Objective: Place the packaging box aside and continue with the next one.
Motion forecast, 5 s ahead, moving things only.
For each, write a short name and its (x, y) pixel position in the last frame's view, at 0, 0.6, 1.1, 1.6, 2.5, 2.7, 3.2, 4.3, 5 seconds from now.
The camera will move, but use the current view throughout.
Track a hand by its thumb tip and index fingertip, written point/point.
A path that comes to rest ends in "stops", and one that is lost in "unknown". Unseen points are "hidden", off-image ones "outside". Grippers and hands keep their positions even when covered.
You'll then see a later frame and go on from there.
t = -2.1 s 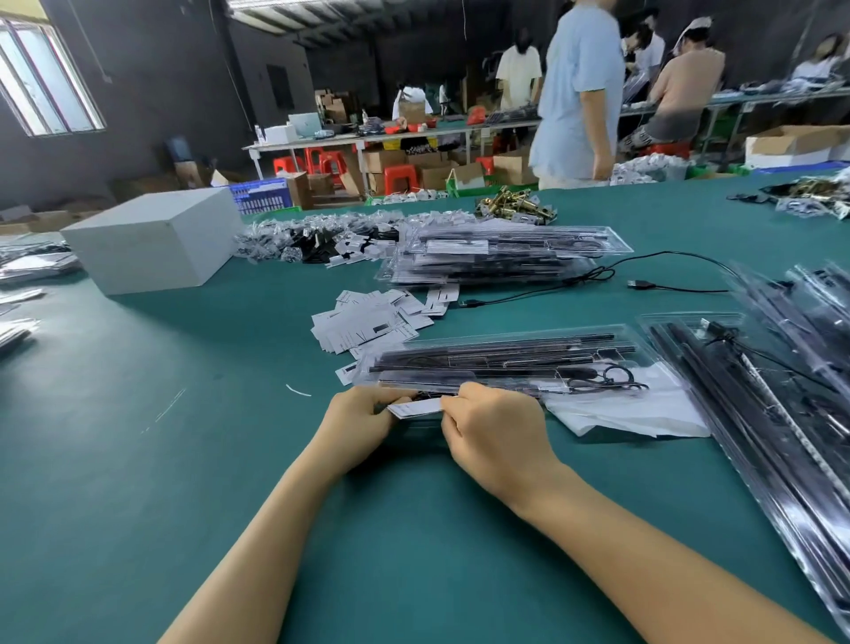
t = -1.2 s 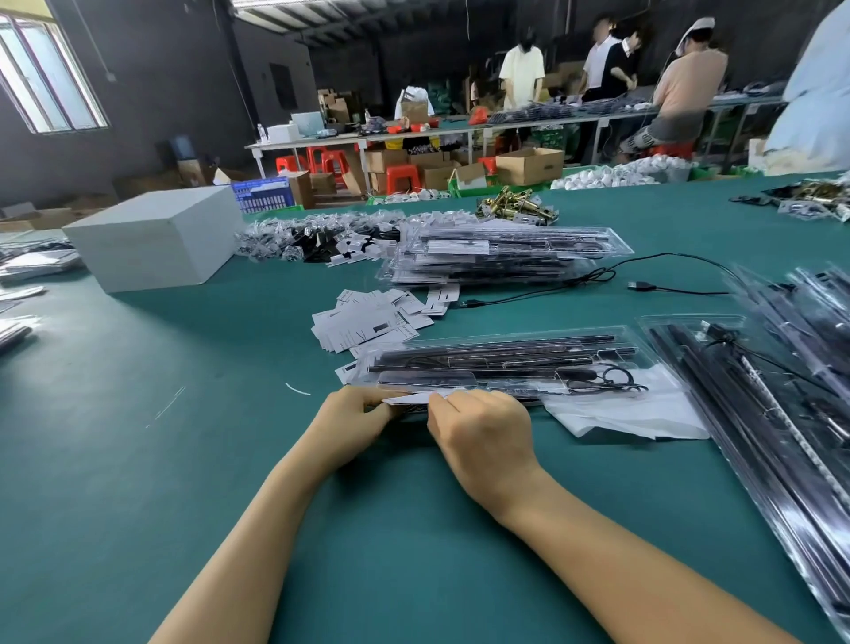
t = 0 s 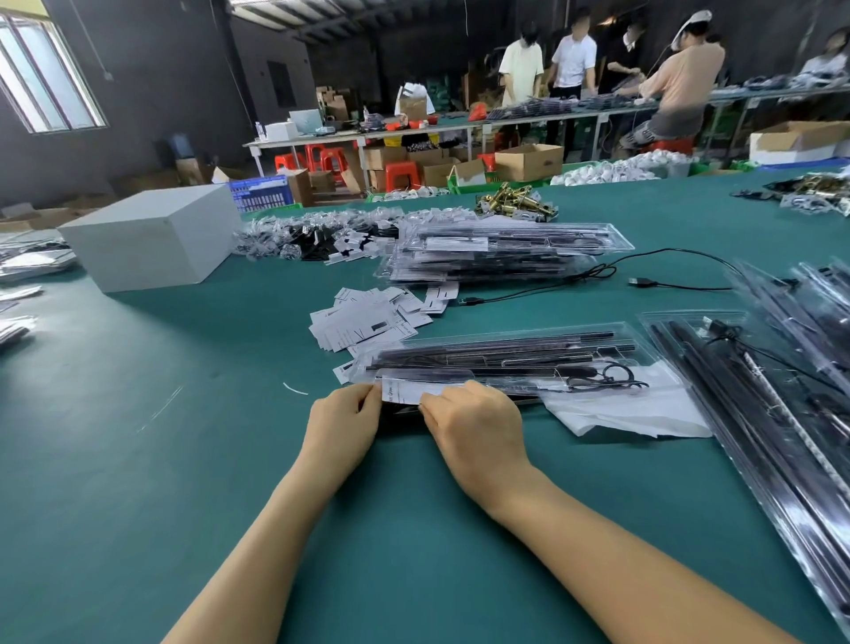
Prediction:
left hand: (369, 383)/(360, 418) (375, 399)/(373, 410) (376, 402)/(365, 420) (358, 411)/(399, 391) (390, 425)/(422, 377) (396, 423)/(424, 375) (411, 424)/(424, 374) (407, 420)/(420, 390) (376, 436)/(383, 401)
right hand: (450, 441)/(446, 439) (436, 450)/(430, 436) (394, 434)/(402, 382) (399, 430)/(405, 381) (435, 436)/(431, 412) (447, 439)/(450, 440) (467, 392)/(461, 380) (450, 392)/(453, 379) (443, 392)/(439, 386)

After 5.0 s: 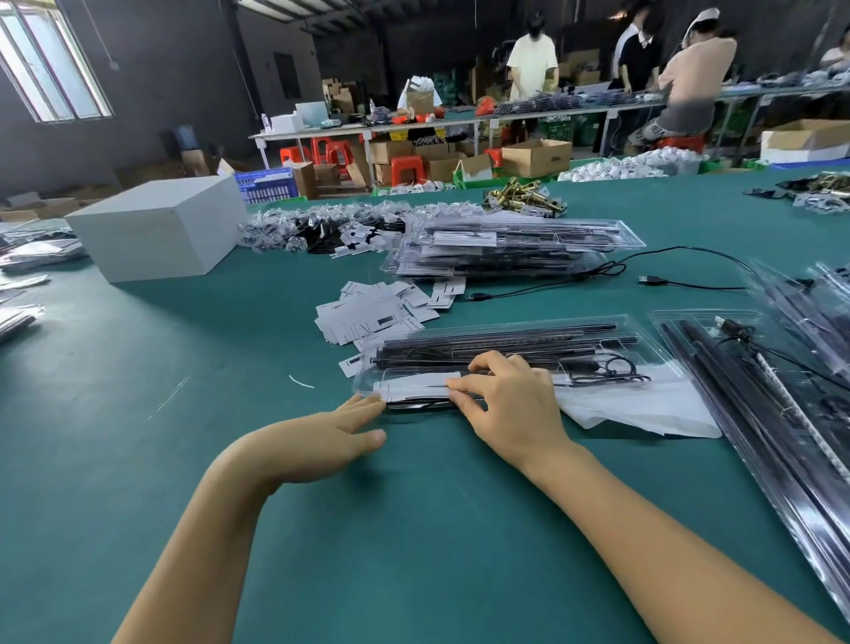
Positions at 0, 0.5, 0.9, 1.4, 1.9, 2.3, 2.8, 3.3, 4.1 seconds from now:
clear plastic blister package with black rods: (505, 359) (509, 358) (510, 359) (509, 357) (513, 358) (480, 336) (523, 311) (541, 294) (500, 344)
small white printed card: (421, 386) (425, 381) (422, 378) (419, 383) (423, 385) (448, 367) (493, 373) (489, 368) (465, 376)
white barcode label sheet: (639, 404) (639, 404) (639, 404) (639, 404) (639, 404) (639, 404) (639, 404) (639, 404) (668, 356)
left hand: (382, 430)/(389, 396) (414, 429)/(402, 383) (423, 429)/(408, 383) (326, 376)/(328, 394) (371, 376)/(372, 395) (409, 408)/(403, 407) (447, 404)/(439, 400) (435, 394)/(441, 396) (415, 395)/(417, 398)
right hand: (450, 387)/(446, 381) (456, 382)/(452, 378) (451, 404)/(437, 386) (440, 397)/(426, 391) (463, 401)/(448, 395) (494, 376)/(488, 378) (493, 374)/(495, 378) (493, 368)/(514, 360) (570, 388)/(571, 405)

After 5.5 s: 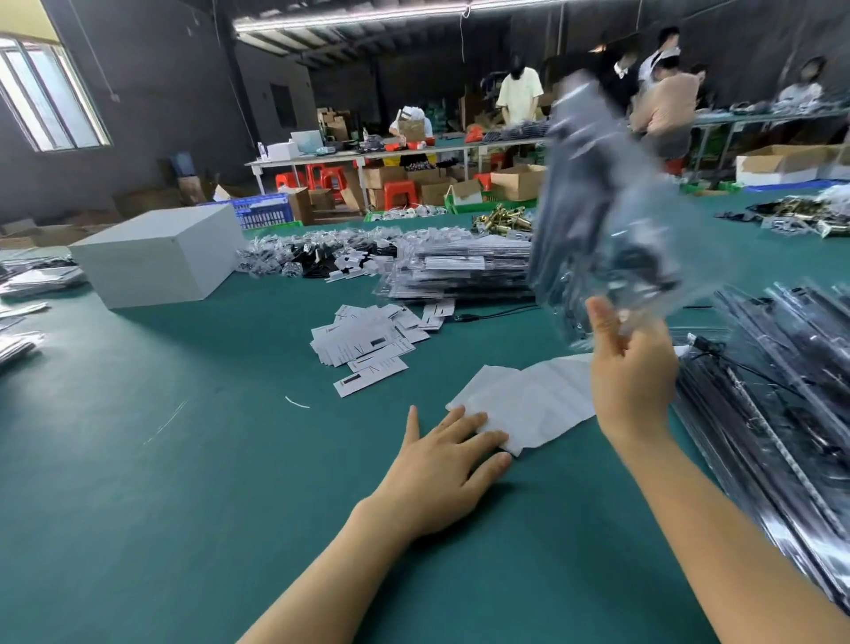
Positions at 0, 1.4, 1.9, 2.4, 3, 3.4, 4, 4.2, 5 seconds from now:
clear plastic blister package with black rods: (618, 219) (498, 375) (499, 375) (498, 376) (484, 379) (492, 376) stops
white barcode label sheet: (538, 400) (513, 423) (513, 423) (516, 430) (504, 423) (448, 415) (495, 306) (468, 371) (465, 400)
small barcode sticker: hidden hidden hidden hidden hidden hidden hidden (493, 403) (495, 438)
left hand: (502, 453)/(507, 435) (409, 386)/(452, 416) (412, 386)/(448, 413) (513, 486)/(484, 441) (444, 405)/(423, 439) (385, 371)/(373, 417) (440, 388)/(397, 338) (451, 420)/(404, 344) (431, 408)/(437, 414)
right hand: (593, 299)/(596, 329) (555, 368)/(580, 396) (497, 396)/(491, 362) (502, 394)/(490, 374) (562, 375)/(539, 363) (452, 428)/(464, 395) (527, 337)/(527, 344) (493, 375)/(497, 387) (498, 362)/(478, 375)

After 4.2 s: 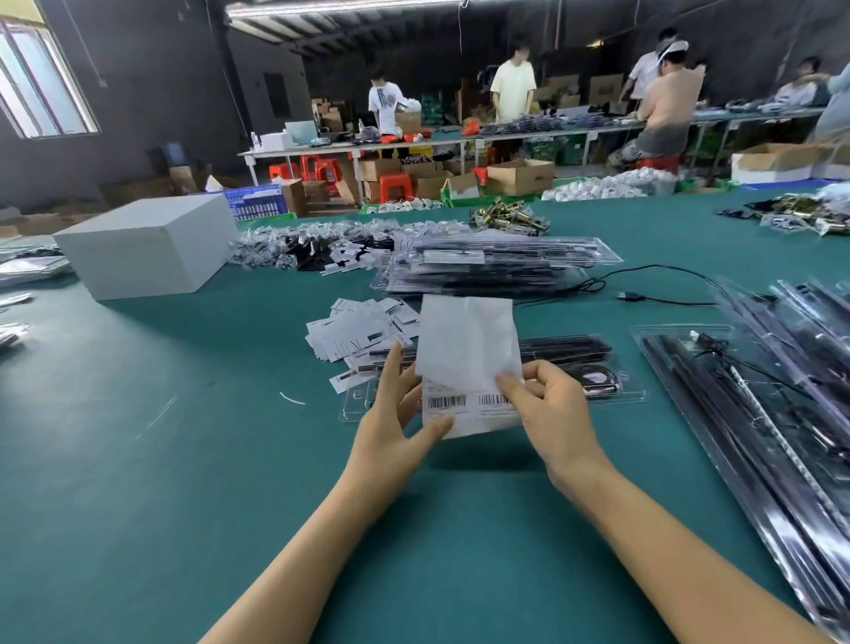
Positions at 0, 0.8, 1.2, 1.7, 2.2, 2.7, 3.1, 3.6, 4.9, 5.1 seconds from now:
white barcode label sheet: (469, 368) (466, 397) (475, 381) (452, 390) (437, 371) (425, 369) (424, 377) (423, 376) (442, 369) (435, 375)
small barcode sticker: (495, 401) (496, 437) (509, 446) (472, 422) (466, 387) (460, 382) (459, 393) (460, 397) (466, 392) (487, 374)
left hand: (452, 418)/(404, 340) (431, 405)/(437, 411) (442, 414)/(444, 422) (413, 384)/(421, 389) (429, 400)/(416, 378) (444, 411)/(435, 378) (443, 409)/(443, 384) (449, 409)/(445, 390) (453, 415)/(442, 386) (447, 412)/(441, 389)
right hand: (495, 372)/(500, 384) (501, 359)/(479, 372) (518, 340)/(496, 332) (486, 382)/(484, 361) (479, 388)/(474, 372) (473, 386)/(473, 368) (456, 407)/(466, 395) (451, 409)/(465, 406) (466, 389)/(479, 395) (481, 380)/(486, 390)

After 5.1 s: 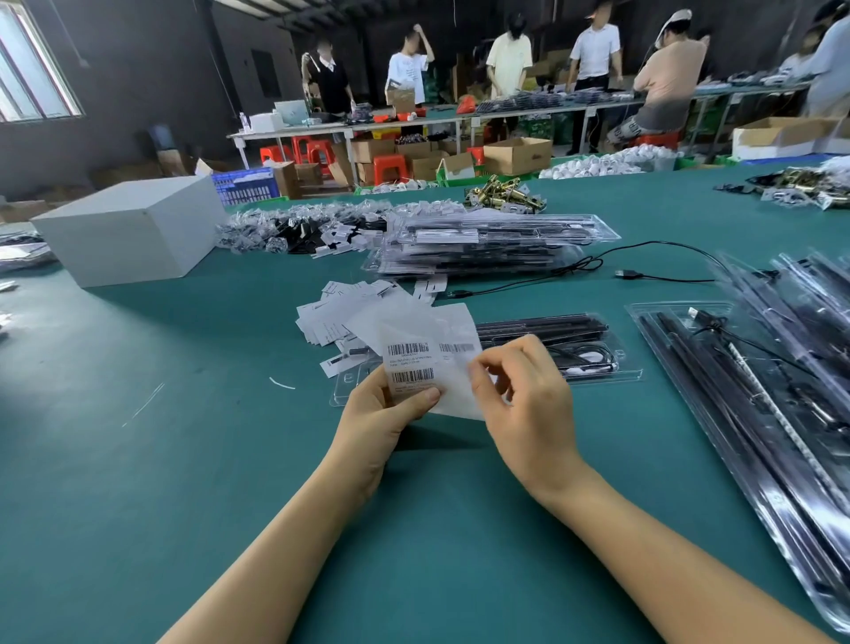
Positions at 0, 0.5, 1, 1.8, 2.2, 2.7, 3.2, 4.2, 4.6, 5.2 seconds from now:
white barcode label sheet: (425, 356) (419, 354) (546, 406) (649, 427) stops
small barcode sticker: (479, 355) (532, 309) (560, 272) (479, 315) (432, 335) (410, 355) (436, 345) (422, 371) (424, 375) (424, 379)
left hand: (439, 394)/(432, 371) (416, 388)/(380, 330) (489, 403)/(518, 344) (474, 371)/(465, 376) (430, 341)/(431, 342) (405, 357)/(412, 340) (362, 370)/(357, 347) (401, 369)/(404, 365) (403, 373)/(408, 372) (403, 370)/(410, 373)
right hand: (473, 361)/(478, 371) (533, 316)/(542, 314) (550, 288)/(575, 276) (491, 317)/(488, 316) (443, 338)/(439, 338) (415, 347)/(423, 333) (434, 333)/(447, 321) (425, 356)/(429, 359) (432, 359)/(436, 369) (435, 362)/(438, 372)

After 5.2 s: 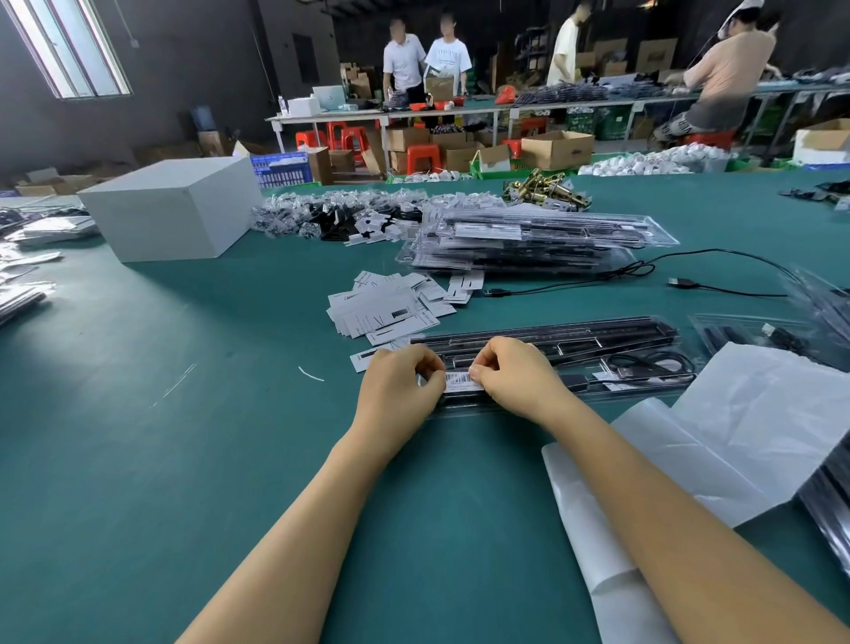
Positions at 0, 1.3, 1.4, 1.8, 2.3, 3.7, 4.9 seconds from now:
clear plastic blister package with black rods: (545, 365) (544, 364) (545, 364) (543, 365) (547, 364) (619, 311) (560, 287)
small white printed card: hidden hidden hidden hidden hidden (532, 362) (486, 303)
white barcode label sheet: (711, 455) (711, 455) (711, 455) (711, 455) (711, 455) (635, 454) (628, 438)
left hand: (437, 372)/(445, 375) (427, 360)/(416, 361) (422, 360)/(414, 358) (394, 371)/(412, 353) (371, 344)/(388, 345) (594, 473)/(566, 442) (589, 464)/(576, 403)
right hand: (471, 365)/(475, 376) (479, 356)/(493, 349) (485, 359)/(490, 352) (465, 368)/(477, 353) (430, 404)/(447, 360) (716, 274)/(705, 291) (581, 300)/(580, 303)

